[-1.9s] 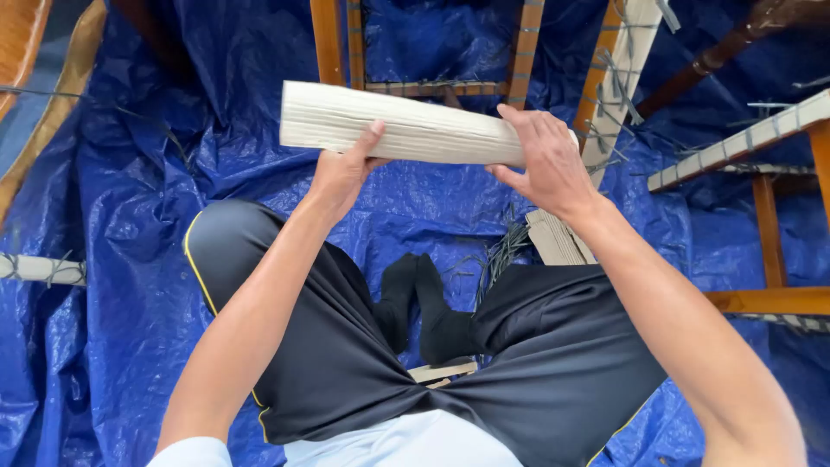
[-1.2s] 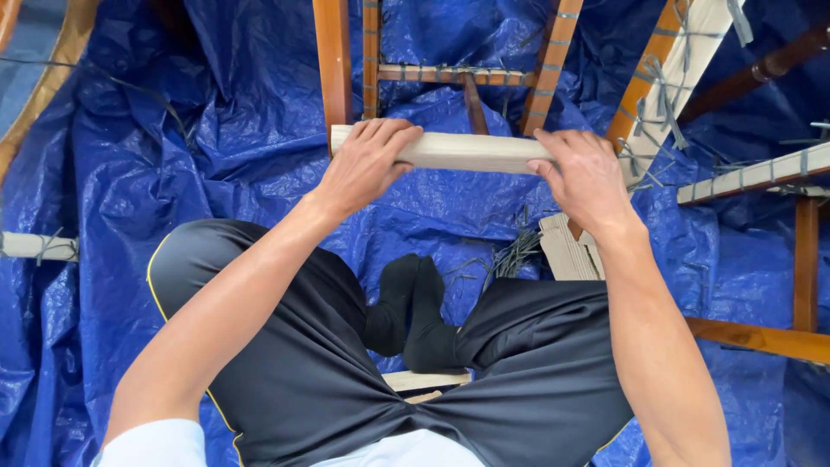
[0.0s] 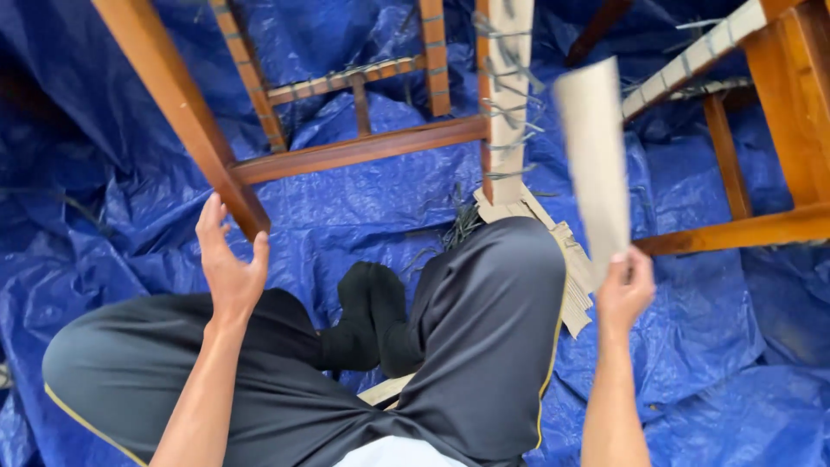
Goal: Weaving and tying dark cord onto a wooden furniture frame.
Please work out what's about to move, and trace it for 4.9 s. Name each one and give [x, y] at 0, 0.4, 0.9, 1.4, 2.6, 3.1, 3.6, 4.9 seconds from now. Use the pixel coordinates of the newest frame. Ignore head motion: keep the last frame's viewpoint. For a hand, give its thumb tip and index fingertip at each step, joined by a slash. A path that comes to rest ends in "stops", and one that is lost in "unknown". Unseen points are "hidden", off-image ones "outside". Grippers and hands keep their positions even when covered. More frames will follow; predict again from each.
straight cardboard strip: [597, 162] [550, 241] [542, 216] [525, 211] stops
torn cardboard strip: hidden [617, 220] [617, 220] [611, 188] [443, 255] [227, 282] [178, 264] [303, 118]
left hand: [261, 235]/[212, 195] [284, 242]/[254, 202] [273, 252]/[242, 214] [264, 258]/[240, 219] [458, 319]/[459, 259] [352, 293]/[365, 272] [347, 304]/[362, 272] [272, 122]/[286, 99]
right hand: [620, 254]/[624, 248] [562, 294]/[567, 290] [553, 257]/[563, 246] [560, 241]/[583, 230] [475, 297]/[485, 290] [426, 272]/[425, 257] [431, 258]/[394, 263] [456, 92]/[455, 95]

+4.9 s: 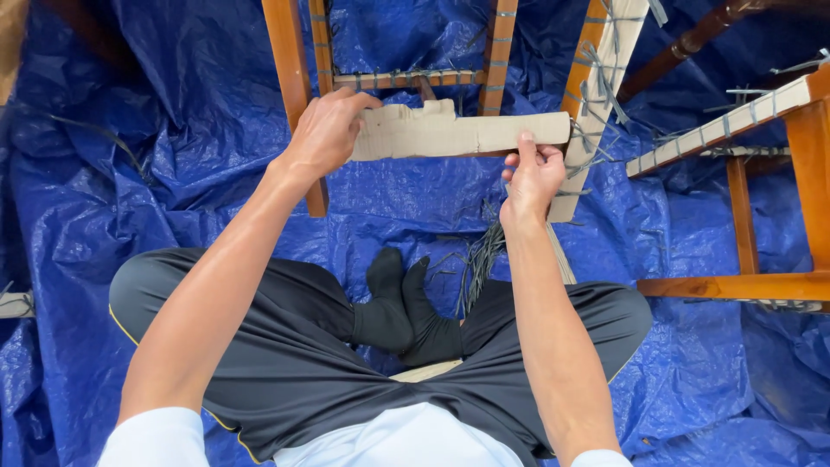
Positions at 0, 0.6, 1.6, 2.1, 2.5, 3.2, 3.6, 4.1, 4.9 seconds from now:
torn cardboard strip: [447, 134] [445, 151] [446, 143] [442, 147] [432, 148] [436, 142] [445, 143] stops
left hand: [357, 123]/[374, 105] [359, 133]/[378, 117] [350, 127]/[371, 113] [351, 133]/[373, 115] [488, 156]/[500, 128] [494, 148]/[500, 119] [417, 158]/[418, 126] [406, 155]/[395, 125] [413, 153]/[406, 127]
right hand: [526, 131]/[523, 133] [521, 162]/[516, 173] [527, 136]/[526, 127] [528, 143]/[538, 152] [538, 149]/[540, 164] [525, 155]/[545, 143] [500, 141]/[504, 123] [504, 144]/[515, 121] [479, 163]/[502, 126]

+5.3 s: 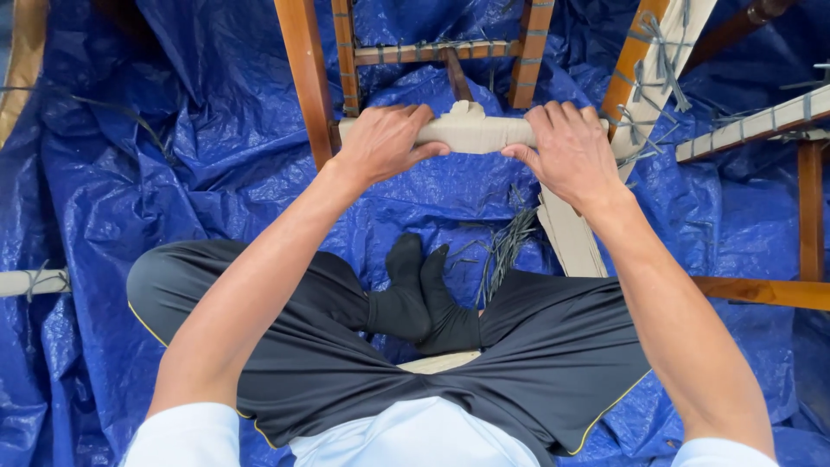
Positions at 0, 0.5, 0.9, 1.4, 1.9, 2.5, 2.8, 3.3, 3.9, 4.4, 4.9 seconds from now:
torn cardboard strip: [468, 132] [470, 130] [464, 114] [466, 119] [466, 119] [466, 119] [466, 119] [466, 119] [466, 119] [467, 119] [469, 128]
bundle of dark cords: [504, 249] [504, 249] [514, 233] [516, 235] [497, 234] [457, 217] stops
single dark cord: hidden hidden hidden hidden hidden [488, 195] [506, 188] [475, 183] [489, 181] [489, 144] [491, 141]
left hand: [448, 151]/[421, 120] [453, 152]/[422, 120] [459, 150]/[445, 74] [409, 237]/[391, 193] [371, 267]/[357, 234] [398, 256]/[394, 229] [399, 248]/[394, 225] [419, 247]/[416, 221] [424, 256]/[426, 235] [488, 131]/[495, 115] [491, 133]/[490, 102]
right hand: [505, 151]/[538, 125] [502, 175]/[547, 117] [488, 261]/[496, 259] [467, 269]/[515, 261] [476, 239]/[487, 231] [476, 215]/[471, 208] [490, 205]/[487, 191] [477, 187]/[464, 192] [483, 186]/[474, 183] [491, 144]/[486, 136] [493, 151]/[487, 134]

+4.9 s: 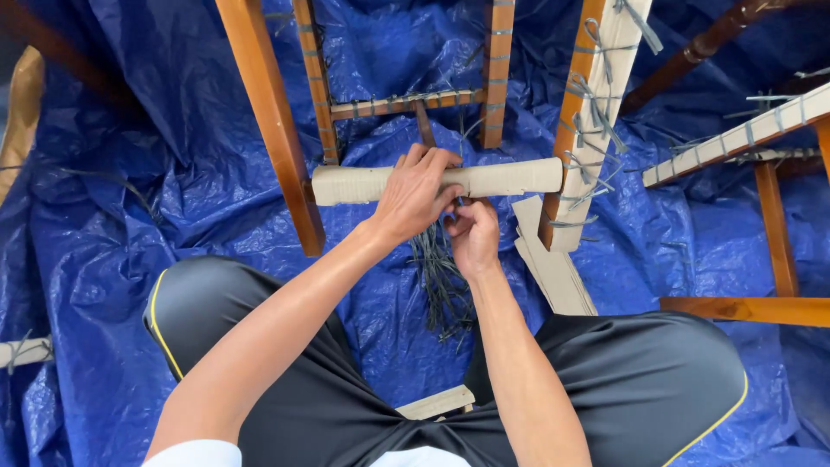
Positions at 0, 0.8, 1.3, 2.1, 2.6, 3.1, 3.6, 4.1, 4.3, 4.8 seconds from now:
single dark cord: [462, 195] [461, 155] [463, 171] [464, 168] [458, 171] [462, 181] [462, 179] [465, 157] [469, 155] [471, 163]
left hand: [459, 190]/[455, 162] [464, 168]/[454, 167] [463, 173]/[450, 171] [458, 185]/[454, 179] [457, 174]/[443, 173] [459, 170]/[443, 170] [469, 169]/[458, 164] [467, 162]/[456, 158] [468, 164]/[458, 159] [464, 145]/[459, 144]
right hand: [464, 204]/[457, 187] [464, 192]/[451, 203] [479, 191]/[465, 202] [464, 103]/[456, 120] [517, 201]/[504, 203] [458, 207]/[447, 213] [477, 197]/[485, 203] [507, 99]/[477, 129] [473, 154]/[458, 148] [467, 166]/[462, 163]

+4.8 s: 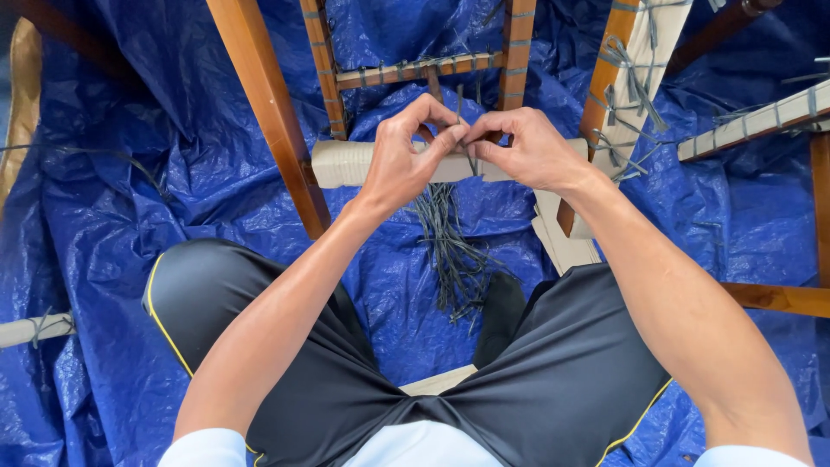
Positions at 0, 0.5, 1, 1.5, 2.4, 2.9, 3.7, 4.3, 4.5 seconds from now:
left hand: [460, 127]/[456, 125] [450, 121]/[439, 122] [460, 158]/[454, 134] [465, 151]/[455, 132] [453, 191]/[451, 191] [446, 193]/[449, 192] [468, 129]/[457, 128] [454, 151]/[467, 127] [468, 156]/[469, 132]
right hand: [467, 148]/[462, 146] [470, 137]/[465, 150] [472, 138]/[469, 151] [478, 154]/[477, 142] [484, 123]/[487, 120] [470, 144]/[478, 139] [472, 151]/[472, 149] [471, 145]/[477, 160] [473, 150]/[475, 156]

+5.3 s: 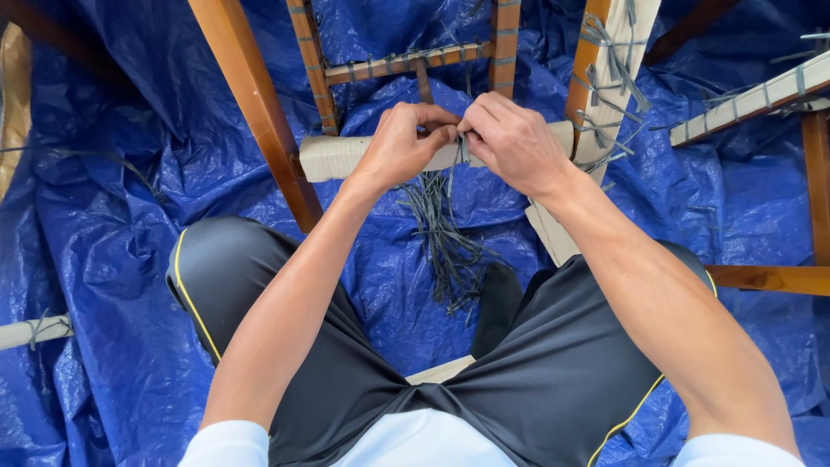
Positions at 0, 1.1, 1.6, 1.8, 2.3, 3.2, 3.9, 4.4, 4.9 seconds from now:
single dark cord: [460, 140] [461, 138] [461, 138] [459, 138] [481, 141] stops
single dark cord: hidden hidden hidden hidden hidden hidden [453, 233] [486, 163] [546, 264]
left hand: [454, 130]/[459, 123] [451, 134]/[444, 133] [443, 151]/[438, 147] [444, 159]/[434, 155] [437, 152]/[432, 146] [415, 253]/[421, 243] [439, 234]/[441, 236] [464, 152]/[470, 141] [499, 156]/[507, 128]
right hand: [467, 137]/[471, 127] [471, 132]/[475, 120] [477, 121]/[486, 114] [477, 116]/[489, 112] [506, 80]/[511, 80] [573, 125]/[575, 128] [563, 132]/[566, 134] [490, 196]/[472, 190] [504, 220]/[499, 236]

